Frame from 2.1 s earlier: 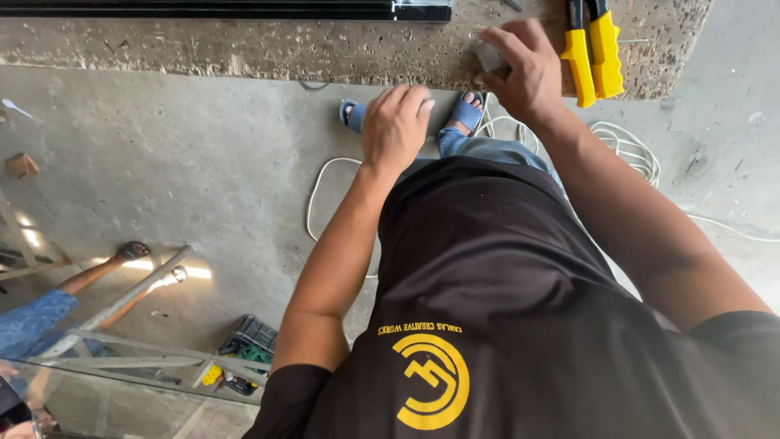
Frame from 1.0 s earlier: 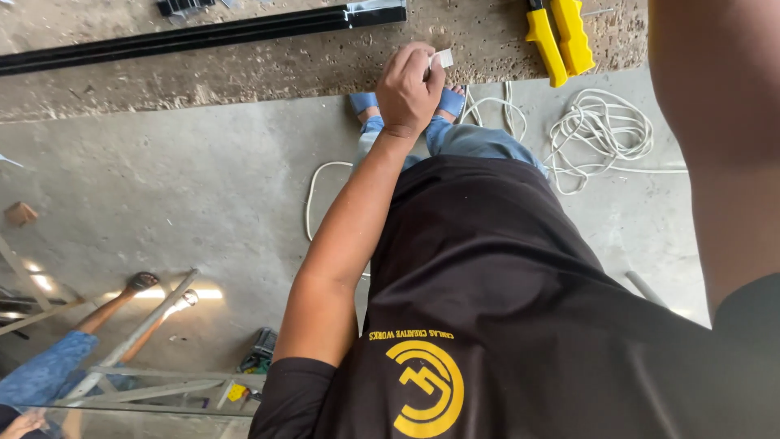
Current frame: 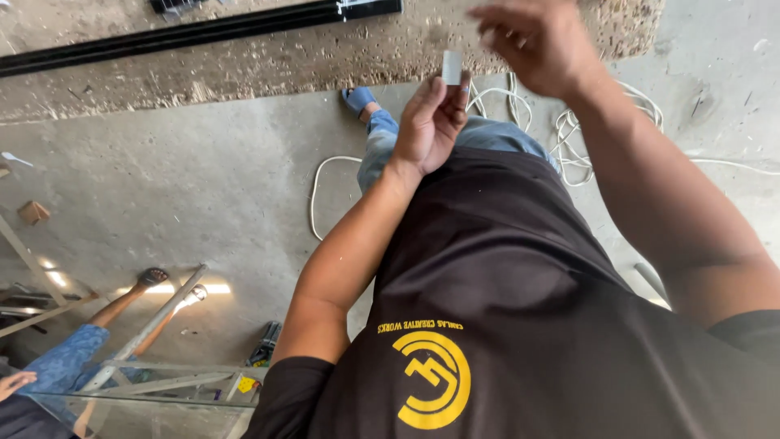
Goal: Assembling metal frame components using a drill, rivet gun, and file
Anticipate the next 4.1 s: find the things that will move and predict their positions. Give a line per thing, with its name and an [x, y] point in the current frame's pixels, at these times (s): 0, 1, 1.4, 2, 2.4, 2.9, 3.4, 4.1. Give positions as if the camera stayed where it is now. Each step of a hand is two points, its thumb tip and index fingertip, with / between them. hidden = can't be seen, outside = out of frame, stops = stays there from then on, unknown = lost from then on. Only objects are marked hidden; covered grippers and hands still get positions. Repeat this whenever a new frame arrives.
small aluminum angle bracket: [452, 68] [473, 59] [476, 59] [471, 67] [473, 66] [476, 65] [474, 65] [468, 67]
dark green corded drill: hidden hidden hidden [710, 141] [509, 141] [503, 137] [500, 135] [531, 88]
left hand: [443, 84]/[450, 76] [471, 70]/[472, 52] [478, 69]/[474, 60] [485, 79]/[469, 61] [473, 68]/[476, 69] [475, 69]/[477, 65] [470, 65]/[476, 66] [470, 63]/[474, 65]
right hand: [499, 29]/[489, 34] [579, 14]/[597, 0] unknown

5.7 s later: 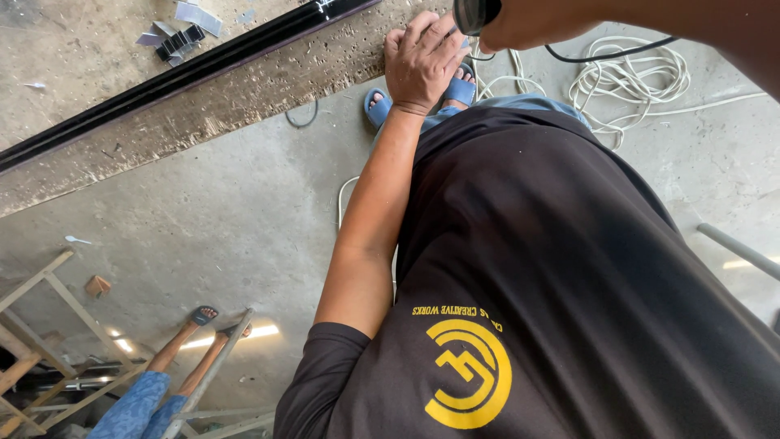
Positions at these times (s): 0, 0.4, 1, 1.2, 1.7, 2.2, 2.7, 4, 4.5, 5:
small aluminum angle bracket: [464, 44] [452, 33] [469, 41] [461, 43] [465, 47] [466, 43] [462, 43] [462, 38] [428, 61] [436, 53]
dark green corded drill: hidden [481, 4] [517, 19] [506, 26] [520, 35] [524, 36] [498, 32] [525, 60] [566, 40] outside
left hand: [465, 39]/[460, 35] [461, 39]/[444, 35] [468, 51]/[476, 64] [464, 56]/[462, 84] [466, 56]/[478, 75] [467, 51]/[481, 68] [460, 49]/[479, 71] [464, 37]/[465, 56] [425, 67]/[420, 70] [549, 105]/[533, 52]

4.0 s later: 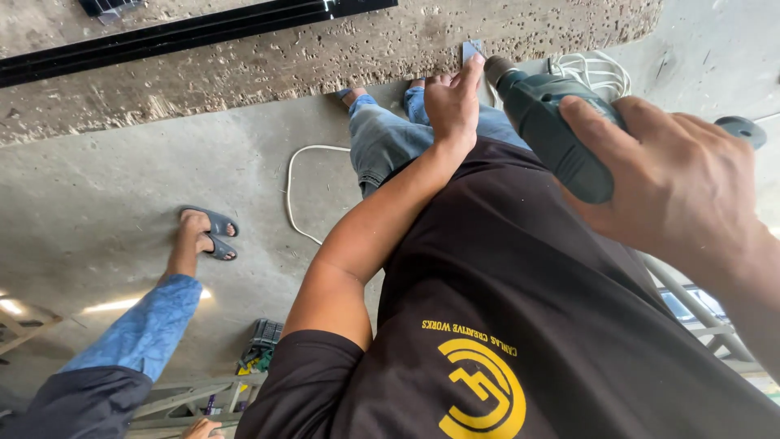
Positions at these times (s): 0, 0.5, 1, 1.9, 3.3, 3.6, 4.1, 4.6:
small aluminum angle bracket: [472, 52] [437, 75] [445, 67] [460, 53] [460, 52] [459, 52] [458, 55] [465, 53]
dark green corded drill: [555, 128] [596, 117] [674, 78] [569, 127] [529, 130] [521, 128] [497, 76] [491, 97]
left hand: [476, 55]/[469, 69] [435, 85]/[424, 79] [544, 143]/[545, 96] [471, 69]/[446, 64] [456, 54]/[464, 83] [455, 55]/[458, 83] [465, 65]/[475, 87] [464, 61]/[470, 76]
right hand: [562, 169]/[572, 106] [594, 156]/[620, 86] [652, 130]/[714, 39] [575, 163]/[584, 96] [528, 171]/[539, 110] [513, 174]/[530, 101] [509, 112]/[527, 35] [510, 131]/[505, 58]

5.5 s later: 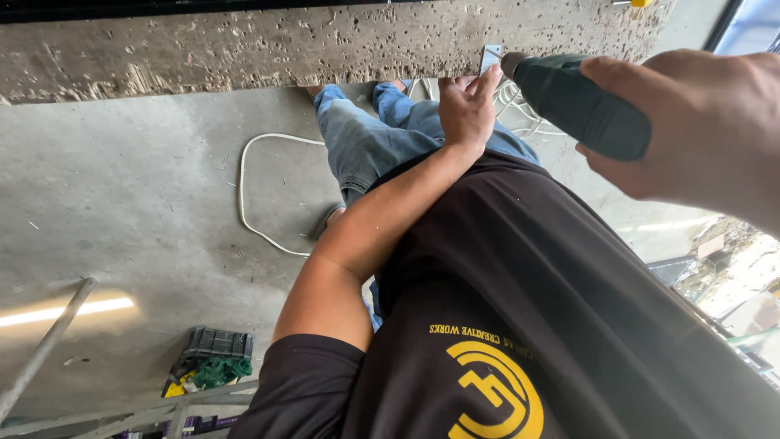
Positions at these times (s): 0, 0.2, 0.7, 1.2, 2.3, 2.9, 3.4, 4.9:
dark green corded drill: [579, 104] [559, 98] [646, 85] [611, 158] [601, 157] [602, 154] [604, 157] [589, 129]
left hand: [495, 66]/[485, 91] [492, 65]/[474, 78] [493, 66]/[486, 95] [494, 65]/[481, 76] [493, 64]/[487, 86] [494, 64]/[483, 85] [495, 63]/[485, 82] [496, 73]/[479, 90]
right hand: [590, 134]/[590, 66] [589, 122]/[577, 64] [643, 130]/[655, 32] [608, 188]/[638, 137] [590, 194]/[619, 141] [587, 195]/[619, 136] [578, 202]/[617, 141] [595, 178]/[601, 97]

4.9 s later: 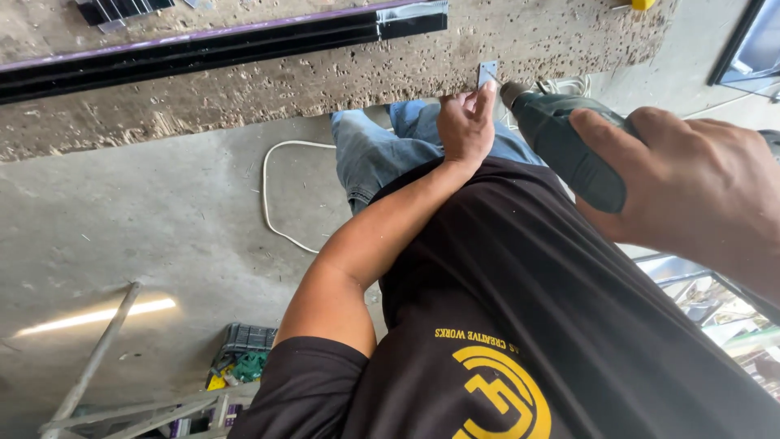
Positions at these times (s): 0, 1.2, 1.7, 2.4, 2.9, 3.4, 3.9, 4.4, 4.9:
small aluminum angle bracket: [487, 73] [486, 69] [473, 55] [470, 88] [475, 46] [594, 81] [515, 86] [498, 48] [548, 48]
dark green corded drill: [570, 146] [672, 91] hidden hidden hidden hidden hidden outside outside
flat metal file: hidden hidden outside outside [482, 11] [489, 53] [488, 44] [521, 39] outside
left hand: [489, 85]/[476, 99] [490, 79]/[492, 97] [483, 61]/[469, 68] [477, 113]/[462, 97] [479, 87]/[461, 65] [617, 130]/[560, 118] [536, 124]/[510, 121] [501, 98]/[500, 82] [529, 100]/[524, 82]
right hand: [579, 193]/[580, 115] [643, 151]/[634, 50] unknown

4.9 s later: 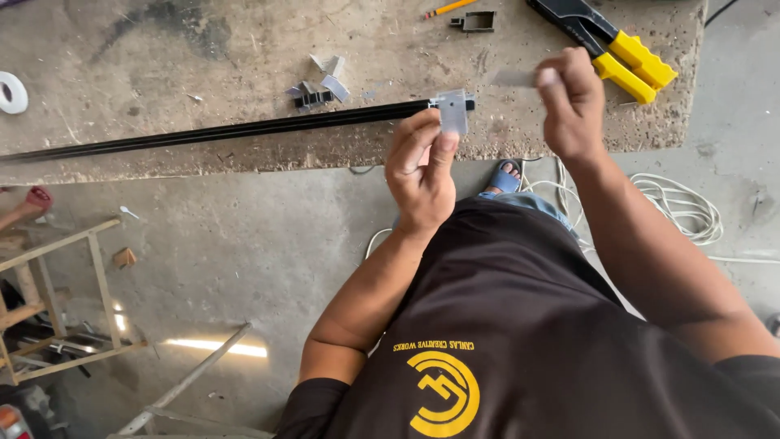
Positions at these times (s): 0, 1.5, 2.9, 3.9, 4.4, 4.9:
small aluminum angle bracket: [452, 112] [473, 106] [470, 105] [447, 67] [472, 89] [489, 75]
flat metal file: [536, 78] [555, 55] [524, 92] [534, 53] [560, 40] [589, 25]
left hand: [445, 135]/[447, 129] [440, 130]/[426, 71] [466, 102]/[463, 82] [450, 98]/[455, 84] [462, 110]/[471, 102] [457, 119]/[446, 73]
right hand: [532, 85]/[528, 93] [483, 80]/[497, 97] [510, 74]/[521, 97] [526, 99]/[519, 48] [521, 55]/[517, 77] [500, 60]/[517, 82]

